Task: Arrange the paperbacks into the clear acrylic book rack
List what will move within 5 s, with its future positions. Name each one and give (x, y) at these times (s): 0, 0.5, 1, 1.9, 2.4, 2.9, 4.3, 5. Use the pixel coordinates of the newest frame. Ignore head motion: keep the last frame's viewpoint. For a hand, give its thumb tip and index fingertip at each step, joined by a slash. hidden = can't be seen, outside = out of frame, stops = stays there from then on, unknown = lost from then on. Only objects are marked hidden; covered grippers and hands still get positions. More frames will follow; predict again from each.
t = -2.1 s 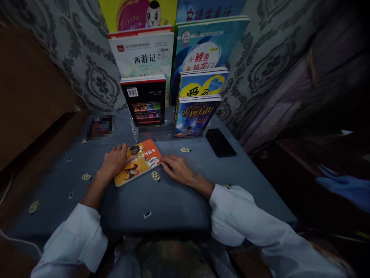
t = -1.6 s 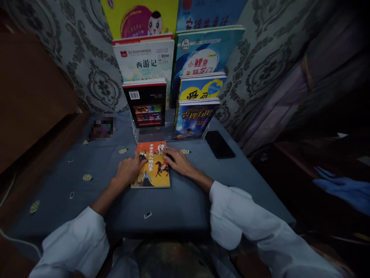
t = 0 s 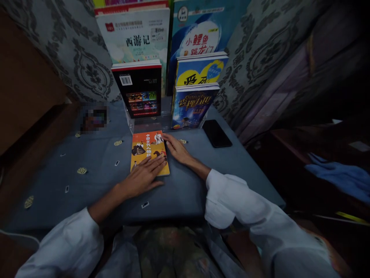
left hand: (164, 181)/(168, 163) (164, 171)/(165, 161) (162, 170)/(166, 162) (161, 152)/(163, 143) (160, 140)/(161, 133) (162, 154)/(165, 145) (139, 146)/(139, 139) (165, 173)/(170, 156)
right hand: (165, 142)/(160, 134) (166, 149)/(159, 143) (173, 169)/(163, 160) (173, 182)/(161, 174) (173, 183)/(162, 173) (173, 182)/(161, 173) (154, 141)/(149, 135) (158, 138)/(151, 135)

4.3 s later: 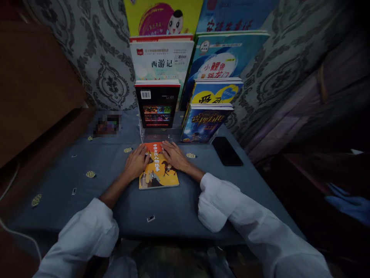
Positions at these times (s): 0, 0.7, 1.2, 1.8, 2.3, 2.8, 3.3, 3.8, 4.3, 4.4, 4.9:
orange illustrated paperback: (157, 164) (158, 163) (158, 163) (157, 165) (156, 164) (156, 167) (162, 162) (155, 163) (156, 158) (156, 148) (158, 110)
left hand: (148, 155)/(148, 148) (173, 187)/(178, 169) (163, 187)/(181, 186) (161, 183)/(167, 183) (148, 160)/(145, 150) (144, 153)/(146, 154) (144, 145)/(151, 147) (143, 164)/(142, 159) (145, 162)/(144, 153) (145, 153)/(145, 141) (141, 120)/(139, 103)
right hand: (163, 152)/(158, 145) (167, 149)/(160, 145) (162, 153)/(160, 146) (163, 173)/(163, 159) (163, 175)/(166, 159) (166, 176)/(169, 157) (174, 156)/(168, 150) (172, 169)/(170, 159) (172, 163)/(169, 153) (171, 151)/(169, 144) (174, 114)/(173, 102)

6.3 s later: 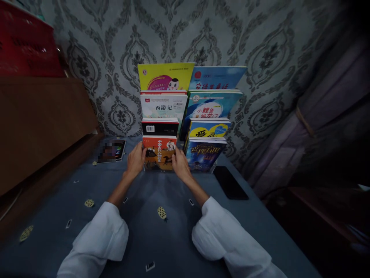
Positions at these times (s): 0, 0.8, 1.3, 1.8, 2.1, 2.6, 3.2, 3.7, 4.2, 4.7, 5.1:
black paperback with lion cover: (112, 150) (112, 150) (112, 150) (112, 150) (112, 150) (111, 151) (112, 151) (112, 151) (112, 161) (113, 170) (117, 182)
left hand: (145, 149)/(145, 145) (145, 149)/(146, 146) (145, 149)/(145, 147) (145, 149)/(140, 135) (147, 152)/(142, 136) (120, 160)/(114, 155) (121, 158)/(116, 157) (119, 156)/(117, 156) unknown
right hand: (173, 154)/(172, 145) (174, 156)/(172, 144) (174, 155)/(172, 145) (174, 153)/(174, 141) (174, 152)/(176, 139) (176, 147)/(178, 128) (177, 146)/(171, 136) (177, 146)/(171, 137) (181, 144)/(174, 137) (171, 151)/(163, 145) (150, 172)/(144, 168)

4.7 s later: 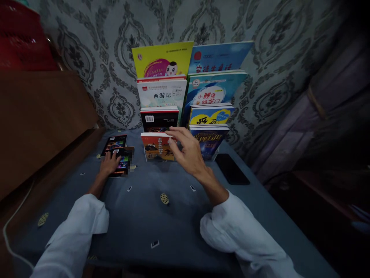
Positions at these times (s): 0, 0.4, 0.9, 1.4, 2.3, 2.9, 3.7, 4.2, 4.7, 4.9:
black paperback with lion cover: (117, 162) (121, 173) (131, 190) (162, 192) (170, 187) stops
left hand: (120, 156)/(115, 151) (123, 167)/(119, 160) (132, 181)/(126, 172) (159, 179)/(154, 175) (149, 170)/(151, 166) (165, 172)/(167, 168) (177, 170)/(185, 167) (179, 181)/(187, 180) (181, 211)/(192, 213) (165, 183)/(173, 182)
right hand: (171, 139)/(163, 134) (151, 161)/(146, 158) (147, 196)/(144, 183) (171, 189)/(170, 176) (177, 184)/(175, 172) (182, 180)/(181, 163) (186, 177)/(183, 160) (187, 175)/(181, 162) (183, 175)/(180, 164) (182, 177)/(178, 166)

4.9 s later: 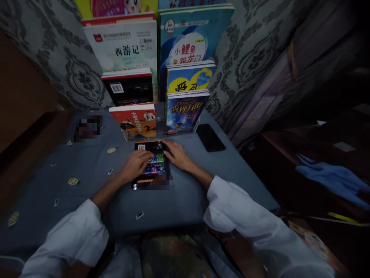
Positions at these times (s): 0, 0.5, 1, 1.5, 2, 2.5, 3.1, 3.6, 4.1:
left hand: (147, 161)/(155, 158) (130, 149)/(137, 141) (133, 150)/(139, 143) (140, 153)/(141, 147) (140, 154)/(141, 148) (156, 158)/(152, 145) (163, 161)/(170, 149) (164, 176)/(170, 160) (166, 204)/(169, 177)
right hand: (164, 151)/(160, 141) (141, 157)/(136, 151) (134, 189)/(125, 182) (140, 194)/(135, 177) (160, 188)/(151, 176) (161, 184)/(153, 179) (159, 188)/(153, 180) (161, 186)/(158, 173) (159, 201)/(156, 168)

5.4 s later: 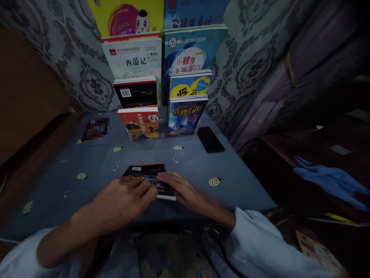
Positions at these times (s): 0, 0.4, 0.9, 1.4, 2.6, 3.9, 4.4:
black paperback with lion cover: (147, 181) (144, 152) (152, 164) stops
left hand: (148, 196)/(150, 196) (142, 141)/(125, 146) (149, 137)/(144, 141) (137, 154)/(140, 151) (137, 155)/(140, 151) (154, 161)/(164, 153) (155, 165)/(169, 163)
right hand: (167, 189)/(156, 178) (162, 163)/(163, 168) (165, 164)/(167, 164) (168, 163)/(166, 161) (163, 150)/(155, 144) (162, 145)/(157, 140) (163, 145)/(157, 142)

